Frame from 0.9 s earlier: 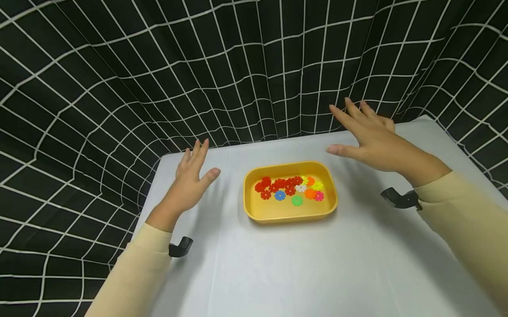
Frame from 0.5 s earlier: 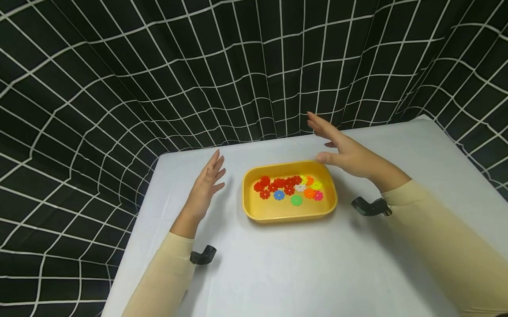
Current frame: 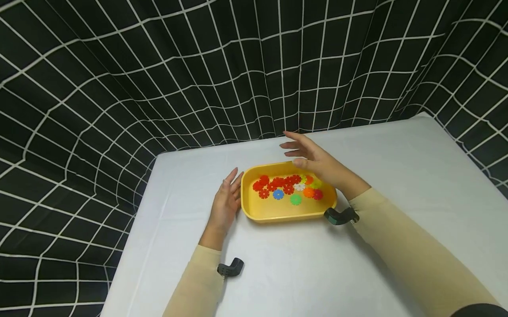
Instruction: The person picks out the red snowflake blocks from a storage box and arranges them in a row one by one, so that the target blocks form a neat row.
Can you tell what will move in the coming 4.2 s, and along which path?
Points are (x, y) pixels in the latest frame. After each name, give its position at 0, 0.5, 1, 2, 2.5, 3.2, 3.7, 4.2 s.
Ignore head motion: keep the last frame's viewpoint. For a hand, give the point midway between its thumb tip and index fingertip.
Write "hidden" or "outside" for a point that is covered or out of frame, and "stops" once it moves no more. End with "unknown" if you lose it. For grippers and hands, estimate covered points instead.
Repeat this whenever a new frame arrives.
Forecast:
left hand: (237, 174) (249, 186) stops
right hand: (291, 145) (284, 160) (282, 175) (286, 186) (289, 189) (297, 182) (292, 180) (293, 176)

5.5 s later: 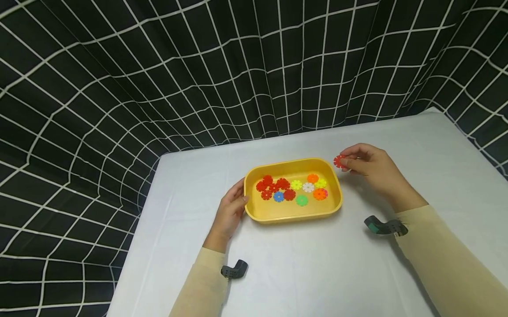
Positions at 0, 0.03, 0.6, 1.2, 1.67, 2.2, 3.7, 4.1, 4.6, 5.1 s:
red snowflake block: (340, 162) (342, 162) (358, 172) stops
right hand: (345, 157) (347, 158) (363, 167) (365, 168) (366, 160) (349, 151) (285, 180) (288, 190) (292, 196) (292, 189)

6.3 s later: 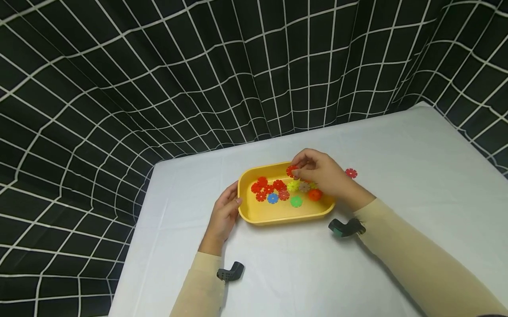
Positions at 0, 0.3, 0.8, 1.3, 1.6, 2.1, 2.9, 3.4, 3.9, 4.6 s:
red snowflake block: (292, 171) (309, 166) (341, 160) (360, 166) (363, 170) (361, 172) (358, 173) stops
right hand: (298, 169) (315, 163) (347, 156) (365, 160) (369, 165) (366, 167) (365, 164) (362, 161) (357, 147) (322, 155)

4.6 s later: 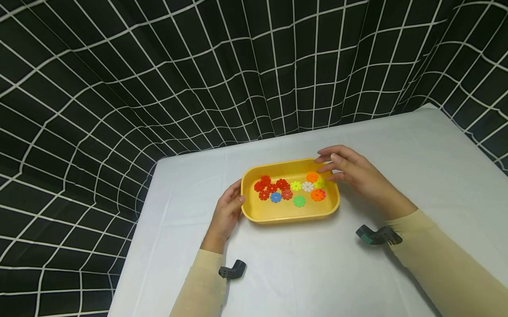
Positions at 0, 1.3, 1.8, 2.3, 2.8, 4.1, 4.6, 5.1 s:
red snowflake block: (287, 195) (287, 195) (288, 196) (284, 192) (283, 186) (327, 170) (351, 166) (372, 166)
right hand: (328, 155) (285, 186) (290, 195) (287, 192) (287, 187) (333, 167) (356, 162) (377, 160)

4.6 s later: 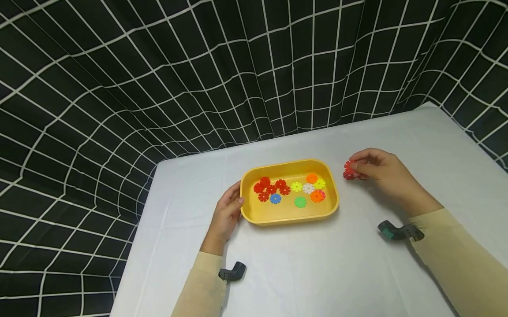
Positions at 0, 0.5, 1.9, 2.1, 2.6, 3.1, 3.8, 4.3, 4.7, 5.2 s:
red snowflake block: (350, 166) (371, 166) (376, 175) stops
right hand: (355, 163) (376, 160) (383, 165) (382, 165) (380, 162) (376, 150) (344, 152) (309, 160) (288, 165) (280, 173)

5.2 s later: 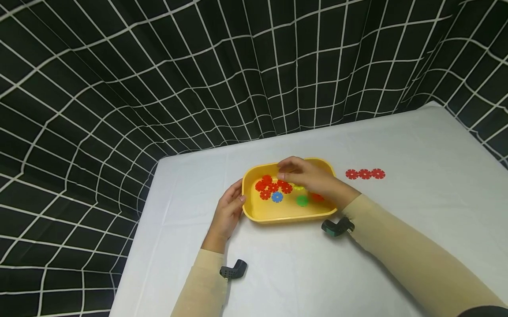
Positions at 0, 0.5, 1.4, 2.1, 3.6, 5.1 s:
red snowflake block: (283, 183) (283, 183) (281, 187) (281, 185) (302, 171) (387, 163)
right hand: (282, 172) (286, 184) (284, 192) (286, 186) (309, 168) (395, 158)

